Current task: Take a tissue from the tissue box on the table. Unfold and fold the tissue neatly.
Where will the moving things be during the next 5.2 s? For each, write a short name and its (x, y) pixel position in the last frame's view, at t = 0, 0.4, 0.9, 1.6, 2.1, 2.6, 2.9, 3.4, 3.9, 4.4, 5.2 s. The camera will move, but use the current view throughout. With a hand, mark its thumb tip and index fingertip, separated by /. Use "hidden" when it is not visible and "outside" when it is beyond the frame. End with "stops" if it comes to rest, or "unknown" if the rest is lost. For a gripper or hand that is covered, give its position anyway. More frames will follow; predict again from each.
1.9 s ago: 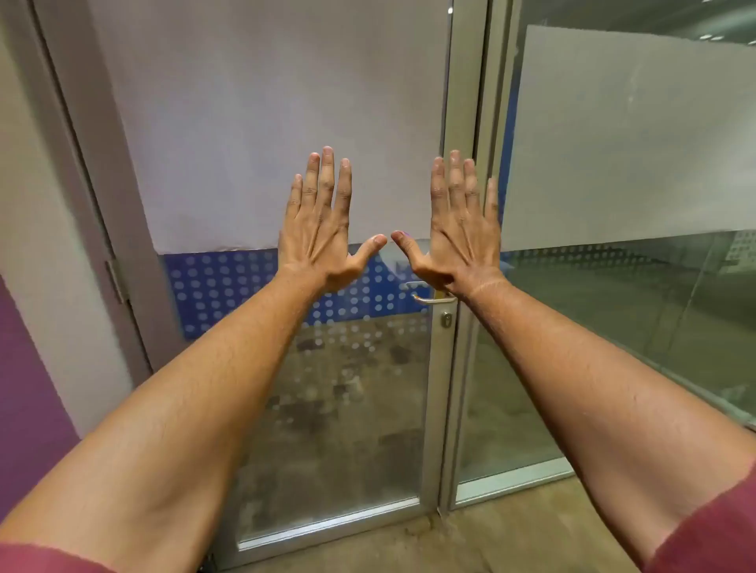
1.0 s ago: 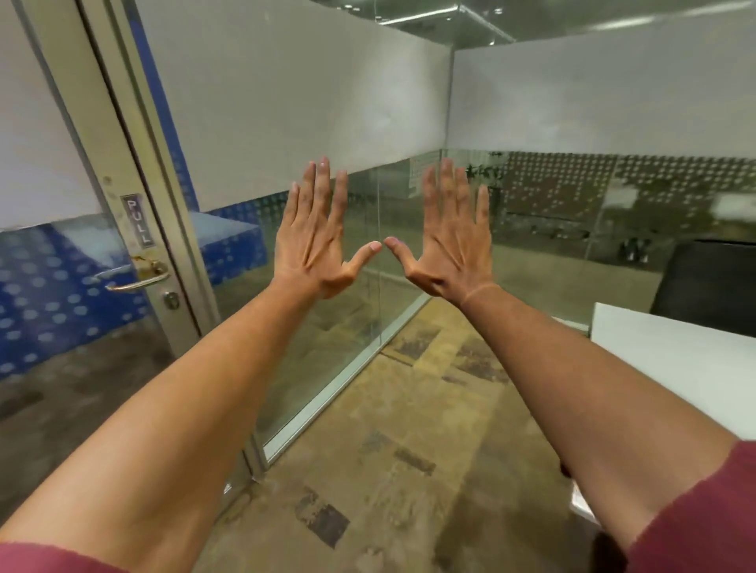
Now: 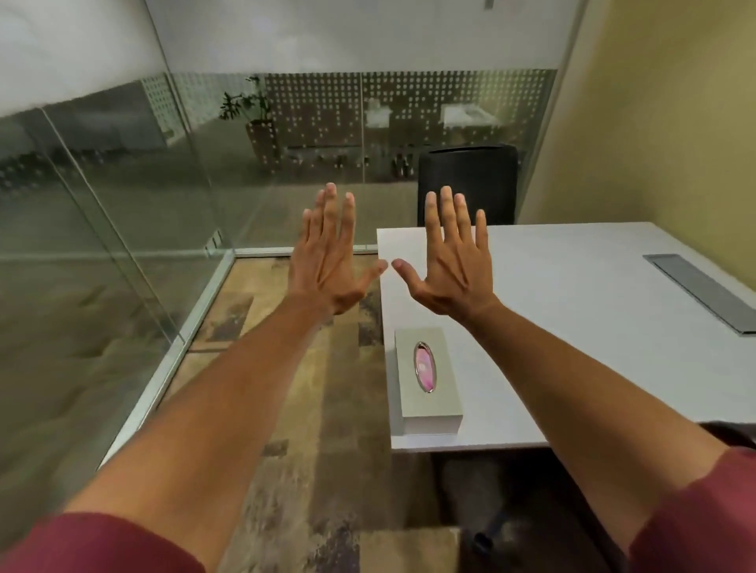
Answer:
white tissue: hidden hidden hidden hidden hidden (424, 353) (427, 344) (435, 301) (435, 283) (436, 269) (427, 265)
left hand: (385, 257)/(343, 193) (412, 296)/(385, 242) (431, 368)/(406, 321) (440, 385)/(409, 343) (439, 388)/(409, 342) (442, 382)/(409, 344) (443, 384)/(410, 343) (443, 380)/(411, 339) (414, 272)/(408, 256) (431, 249)/(436, 250) (420, 230)/(423, 232)
right hand: (394, 254)/(433, 199) (416, 292)/(443, 250) (436, 345)/(442, 318) (421, 364)/(425, 355) (423, 367)/(430, 365) (428, 356)/(431, 353) (432, 326)/(435, 327) (446, 285)/(443, 287) (445, 262)/(443, 268) (452, 244)/(447, 250) (439, 267)/(439, 264)

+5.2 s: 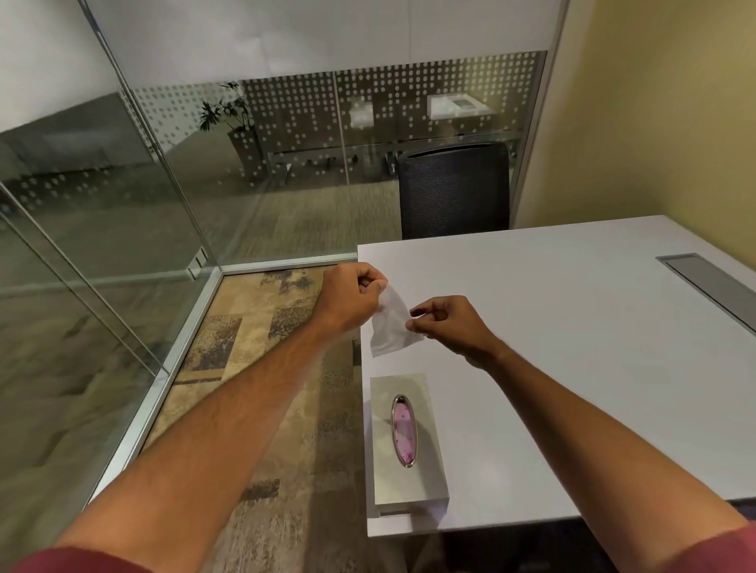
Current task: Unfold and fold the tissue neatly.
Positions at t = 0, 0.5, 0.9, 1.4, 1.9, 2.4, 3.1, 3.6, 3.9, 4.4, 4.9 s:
white tissue: (392, 324) (397, 312) (407, 316) (409, 324) (394, 309) (399, 311) (406, 303) (400, 321) (401, 312) (397, 310) (399, 317)
left hand: (379, 281)/(383, 283) (344, 299)/(350, 302) (379, 312)/(381, 302) (407, 297)/(400, 320) (380, 280)/(380, 291) (389, 275)/(391, 289) (383, 311)/(384, 299) (372, 298)/(376, 297) (372, 288)/(371, 293) (356, 289)/(358, 292) (355, 295)/(356, 294)
right hand: (407, 324)/(409, 317) (430, 307)/(428, 306) (422, 296)/(418, 294) (419, 306)/(412, 302) (417, 344)/(414, 340) (415, 305)/(411, 307) (433, 284)/(431, 296) (419, 310)/(412, 314) (432, 296)/(426, 308) (432, 310)/(430, 308) (414, 312)/(416, 307)

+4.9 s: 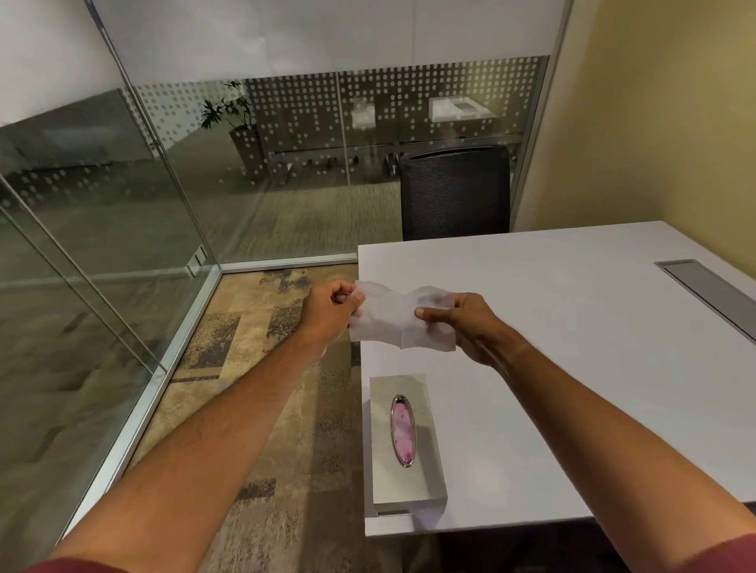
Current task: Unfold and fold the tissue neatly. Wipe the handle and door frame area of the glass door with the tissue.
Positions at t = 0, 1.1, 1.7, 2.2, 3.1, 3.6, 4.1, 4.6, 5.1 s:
white tissue: (400, 317) (216, 377) outside outside hidden hidden outside outside outside
left hand: (358, 294)/(359, 294) (170, 422)/(89, 368) outside unknown
right hand: (416, 312)/(417, 307) (238, 377)/(214, 363) outside outside unknown

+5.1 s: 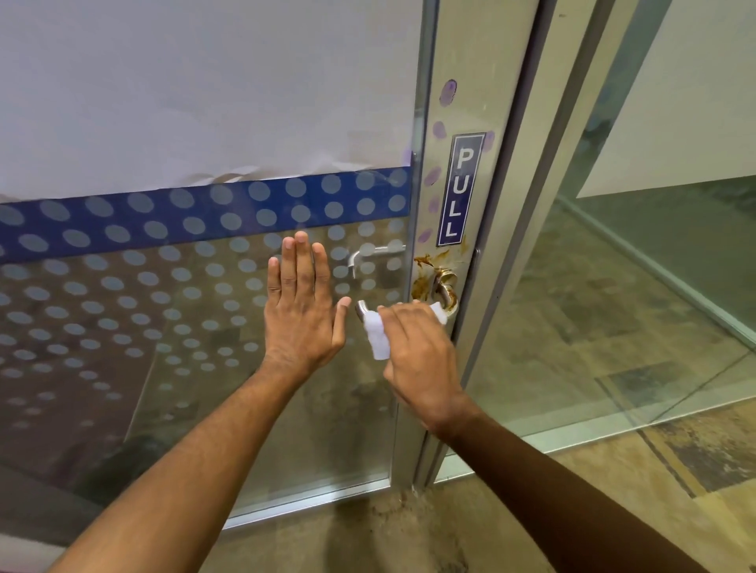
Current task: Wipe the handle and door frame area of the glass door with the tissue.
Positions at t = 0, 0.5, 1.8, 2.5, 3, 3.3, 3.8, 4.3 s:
white tissue: (384, 330) (426, 327) (427, 314) (423, 314) (434, 310) (454, 290) (441, 256) (421, 268)
left hand: (344, 291)/(309, 237) (344, 292)/(306, 237) (348, 288)/(308, 239) (350, 275)/(315, 230) stops
right hand: (397, 340)/(390, 308) (439, 325)/(436, 299) (434, 320)/(439, 291) (432, 311)/(437, 289) (446, 329)/(447, 296) (467, 295)/(471, 274) (442, 262)/(459, 232) (426, 263)/(429, 249)

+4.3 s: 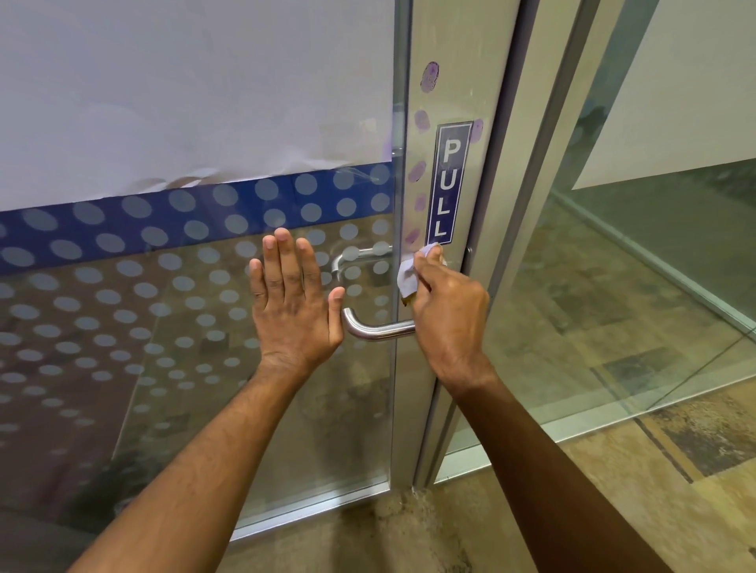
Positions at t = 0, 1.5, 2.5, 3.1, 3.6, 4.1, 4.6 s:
white tissue: (411, 272) (438, 270) (436, 276) (404, 320) (390, 308) stops
right hand: (415, 266)/(418, 250) (456, 259)/(454, 250) (449, 266)/(447, 246) (412, 342)/(410, 334) (380, 336)/(397, 299) (368, 333)/(395, 286) (370, 331)/(393, 285)

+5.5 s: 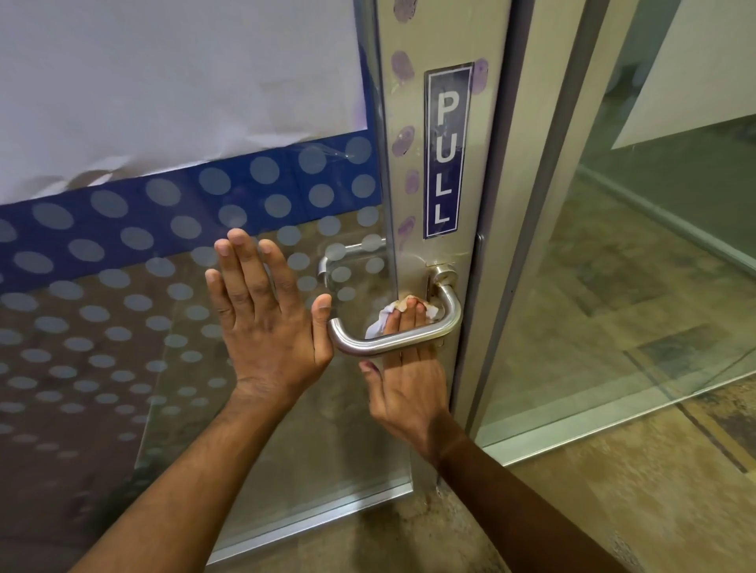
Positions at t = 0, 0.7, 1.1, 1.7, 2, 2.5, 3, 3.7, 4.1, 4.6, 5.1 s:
white tissue: (396, 315) (402, 313) (425, 310) (440, 276) (434, 280) (431, 287) (450, 284) (434, 282) (456, 283) (429, 319) (422, 276)
right hand: (366, 354)/(395, 305) (432, 352)/(412, 346) (431, 338)/(433, 313) (444, 289)/(444, 264) (421, 282)/(427, 270) (437, 291)/(424, 273) (456, 275)/(450, 268) (438, 286)/(432, 278) (454, 282)/(455, 274) (435, 323)/(439, 307) (426, 280)/(418, 267)

